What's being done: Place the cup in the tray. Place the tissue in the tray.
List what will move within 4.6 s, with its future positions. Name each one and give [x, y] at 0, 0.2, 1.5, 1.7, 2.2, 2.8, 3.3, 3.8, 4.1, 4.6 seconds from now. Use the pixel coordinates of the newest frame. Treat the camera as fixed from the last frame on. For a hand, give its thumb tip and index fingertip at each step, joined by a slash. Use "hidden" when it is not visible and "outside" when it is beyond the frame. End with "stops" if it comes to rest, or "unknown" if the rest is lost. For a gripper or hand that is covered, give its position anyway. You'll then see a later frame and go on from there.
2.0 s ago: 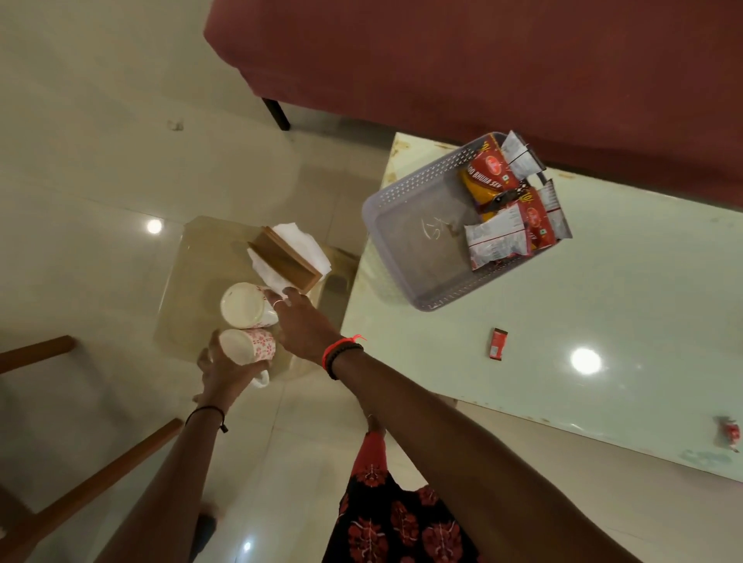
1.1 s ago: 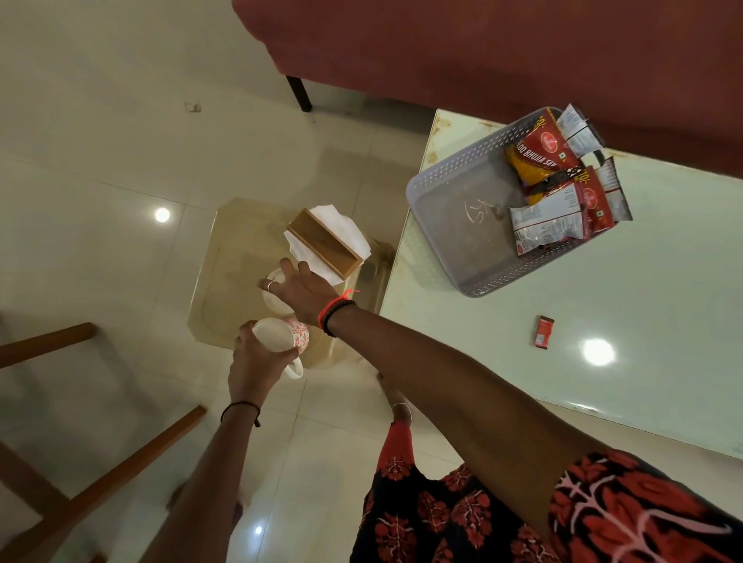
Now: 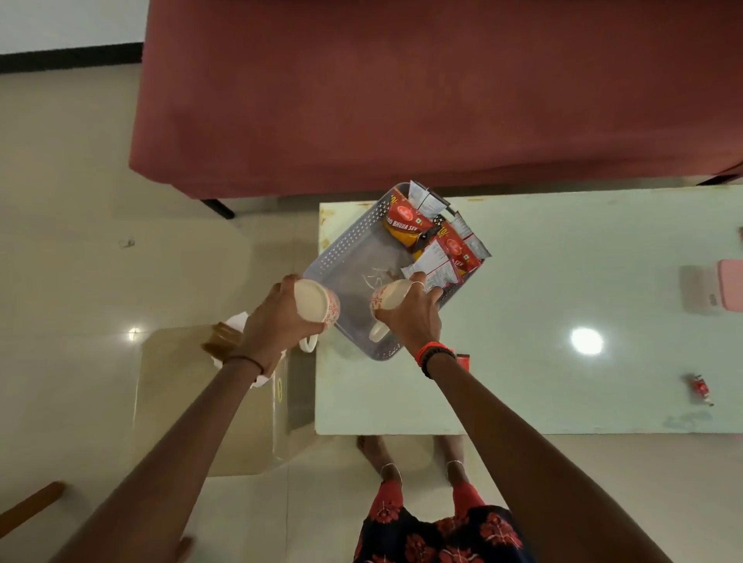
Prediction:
white mug with red pattern: [316, 303] [349, 272] [368, 248] stops
white mug with red pattern: [391, 302] [398, 300] [386, 290] [391, 284] [400, 281] [399, 282] stops
wooden tissue holder: [225, 342] [225, 342] [225, 342] [225, 342] [225, 342] [225, 342] [225, 342] [225, 342] [237, 352] [230, 348]
left hand: [328, 326]/[301, 280] [355, 293]/[339, 248] [363, 266]/[363, 224] [362, 267]/[362, 226] [362, 268]/[363, 227] [362, 267]/[365, 225] [345, 254]/[337, 217] [200, 364]/[222, 317] [208, 370]/[222, 336] [210, 350]/[223, 330]
right hand: [372, 313]/[415, 276] [380, 311]/[416, 279] [374, 305]/[398, 276] [378, 294]/[404, 269] [388, 296]/[411, 269] [386, 299]/[410, 268] [385, 302]/[411, 268] [305, 321]/[322, 282] [241, 384]/[255, 334] [239, 371]/[247, 342]

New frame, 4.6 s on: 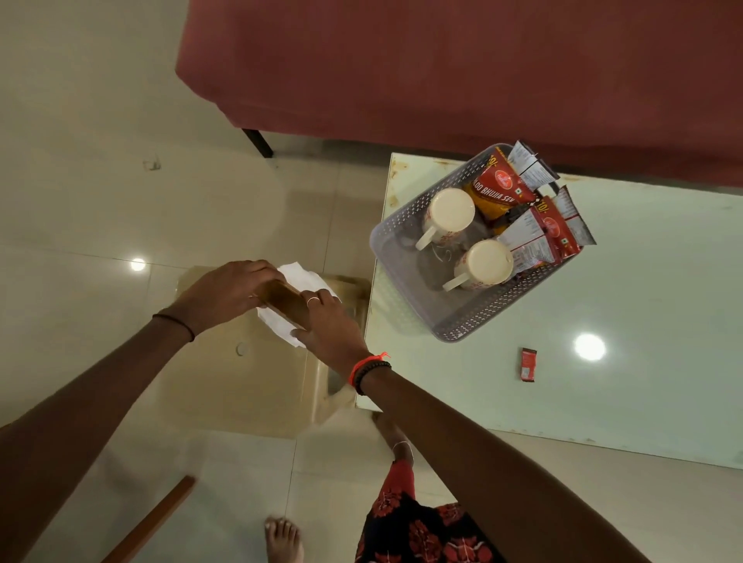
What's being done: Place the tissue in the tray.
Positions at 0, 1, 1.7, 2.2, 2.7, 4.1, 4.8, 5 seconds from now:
wooden tissue holder: [287, 302] [423, 282] [424, 279] stops
white paper tissues: [293, 302] [293, 302] [293, 302] [293, 302] [292, 303] [431, 321] [458, 323] [458, 320]
left hand: [266, 300]/[282, 280] [404, 273]/[426, 259] [408, 266]/[432, 249] [289, 274]/[271, 258] [275, 311]/[279, 327] [435, 309]/[425, 317] [464, 341]/[451, 315] [461, 336]/[452, 294]
right hand: [296, 329]/[306, 299] [431, 304]/[444, 287] [432, 297]/[446, 281] [373, 287]/[375, 289] [308, 304]/[335, 292] [436, 318]/[433, 297] [485, 349]/[477, 317] [479, 345]/[478, 317]

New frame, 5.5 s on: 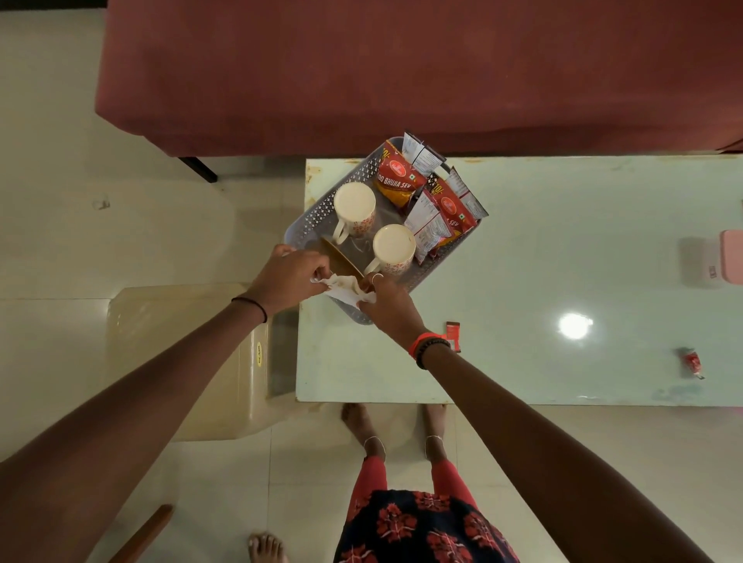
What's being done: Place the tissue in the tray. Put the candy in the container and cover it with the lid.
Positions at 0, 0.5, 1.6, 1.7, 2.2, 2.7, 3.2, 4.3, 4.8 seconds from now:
white paper tissues: [346, 290] [337, 266] [440, 275] stops
gray perforated plastic tray: [382, 229] [382, 229] [381, 228] [381, 228] [383, 230] [392, 240] [449, 295] [647, 330] [632, 284]
left hand: [328, 284]/[324, 277] [317, 248]/[319, 243] [312, 262]/[327, 261] [319, 264]/[330, 264] [316, 279]/[317, 277] [300, 274]/[311, 268] [326, 309]/[342, 308] [515, 321]/[531, 318] [528, 277]/[536, 273]
right hand: [359, 301]/[363, 286] [351, 273]/[352, 269] [469, 147]/[460, 152] [460, 151]/[455, 162] [446, 160]/[449, 166] [492, 194]/[489, 193] [591, 262]/[592, 262] outside outside

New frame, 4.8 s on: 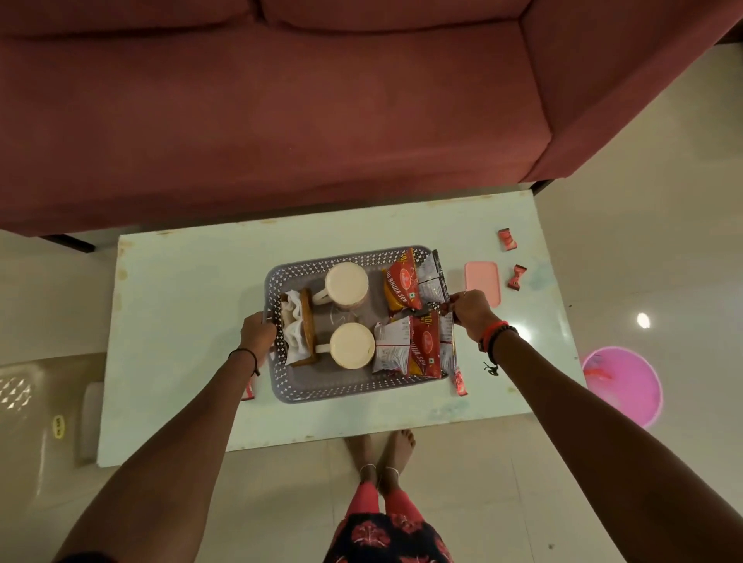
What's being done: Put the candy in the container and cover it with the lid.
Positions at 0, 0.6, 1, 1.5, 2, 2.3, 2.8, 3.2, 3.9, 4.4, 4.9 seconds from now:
gray perforated plastic tray: [356, 324] [350, 301] stops
pink container lid: [483, 282] [483, 282] [483, 282] [483, 282] [483, 282] [483, 282] [480, 285] [482, 285] [481, 283] [482, 261] [444, 242]
left hand: [269, 328]/[280, 323] [272, 308]/[282, 302] [274, 307]/[283, 306] [269, 311]/[260, 301] [373, 299]/[369, 283] [461, 306]/[456, 290] [473, 288]/[455, 289] [474, 284]/[467, 289] [466, 282]/[463, 292] [462, 293]/[461, 308] [467, 322]/[463, 330]
right hand: [456, 308]/[447, 306] [435, 297]/[425, 293] [431, 294]/[423, 293] [459, 308]/[452, 298] [495, 316]/[492, 310] [506, 299]/[514, 304] [493, 275]/[501, 262] [495, 273]/[497, 259] [498, 264]/[492, 247] [498, 244]/[504, 237] [464, 251]/[453, 239]

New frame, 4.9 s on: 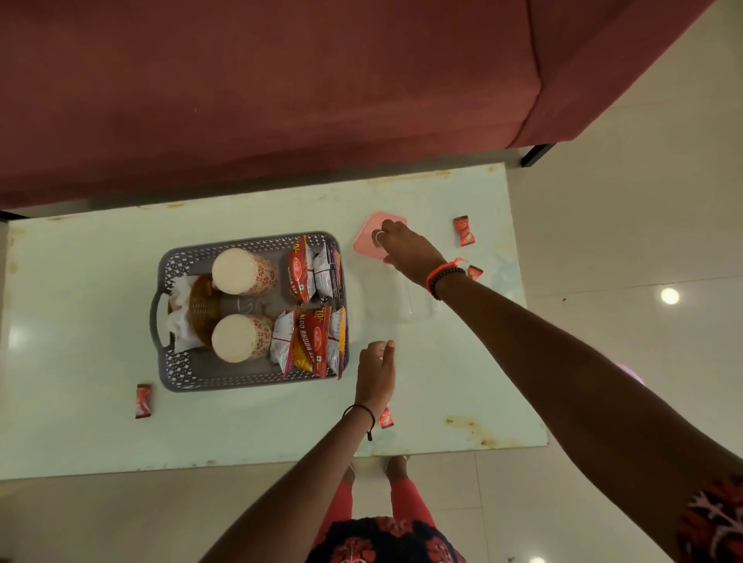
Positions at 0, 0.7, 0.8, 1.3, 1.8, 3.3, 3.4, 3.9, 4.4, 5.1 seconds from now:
red wrapped candy: [144, 400] [144, 400] [144, 400] [144, 400] [144, 400] [144, 400] [144, 400] [145, 396] [146, 392] [164, 319]
red wrapped candy: [385, 417] [385, 417] [384, 412] [398, 372] [418, 282] [413, 297] stops
red wrapped candy: [474, 273] [474, 273] [468, 281] [469, 293] [465, 293] [423, 309] stops
red wrapped candy: [463, 230] [463, 230] [463, 230] [463, 230] [463, 230] [425, 279] stops
left hand: [390, 343]/[391, 349] [390, 403]/[366, 387] [388, 403]/[367, 389] [398, 367]/[395, 358] [421, 294]/[406, 274] [390, 312]/[384, 297] [370, 309]/[372, 294] [122, 403]/[119, 389] [151, 400]/[136, 398] [175, 321]/[180, 316]
right hand: [393, 251]/[381, 234] [483, 291]/[482, 269] [466, 293]/[467, 267] [476, 313]/[472, 299] [466, 290]/[469, 296] [427, 299]/[430, 274] [422, 301]/[428, 271] [394, 318]/[395, 291] [379, 306]/[381, 288] [425, 303]/[422, 290]

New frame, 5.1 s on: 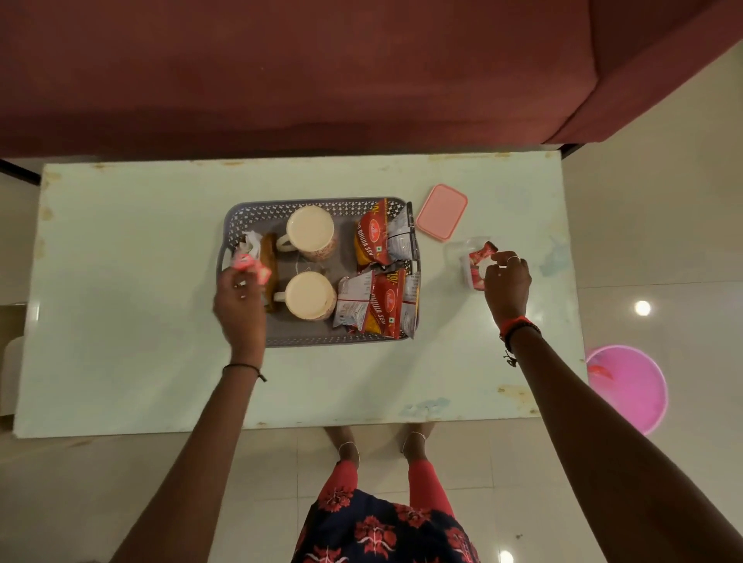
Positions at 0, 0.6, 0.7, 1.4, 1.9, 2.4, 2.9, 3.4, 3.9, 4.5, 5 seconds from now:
pink container lid: [441, 211] [441, 211] [441, 211] [450, 208] [502, 207] [509, 255] [493, 264] stops
red wrapped candy: [251, 267] [491, 253] [491, 254] [489, 252] [489, 252] hidden hidden hidden hidden hidden hidden
left hand: [267, 268]/[265, 266] [499, 262]/[489, 260] [493, 252]/[487, 254] [457, 223]/[426, 201] [492, 206]/[493, 203] [471, 250]/[453, 237] [476, 270]/[462, 271] [476, 270]/[471, 239] [476, 280]/[472, 241] [476, 261]/[473, 246] [476, 272]/[473, 242]
right hand: [499, 272]/[492, 260] [518, 254]/[507, 249] [523, 251]/[511, 246] [530, 232]/[517, 225] [535, 213]/[519, 229] [520, 278]/[530, 259] [518, 276]/[515, 286] [520, 280]/[512, 287] [517, 273]/[508, 265] [514, 245]/[503, 245] [516, 292]/[510, 288]

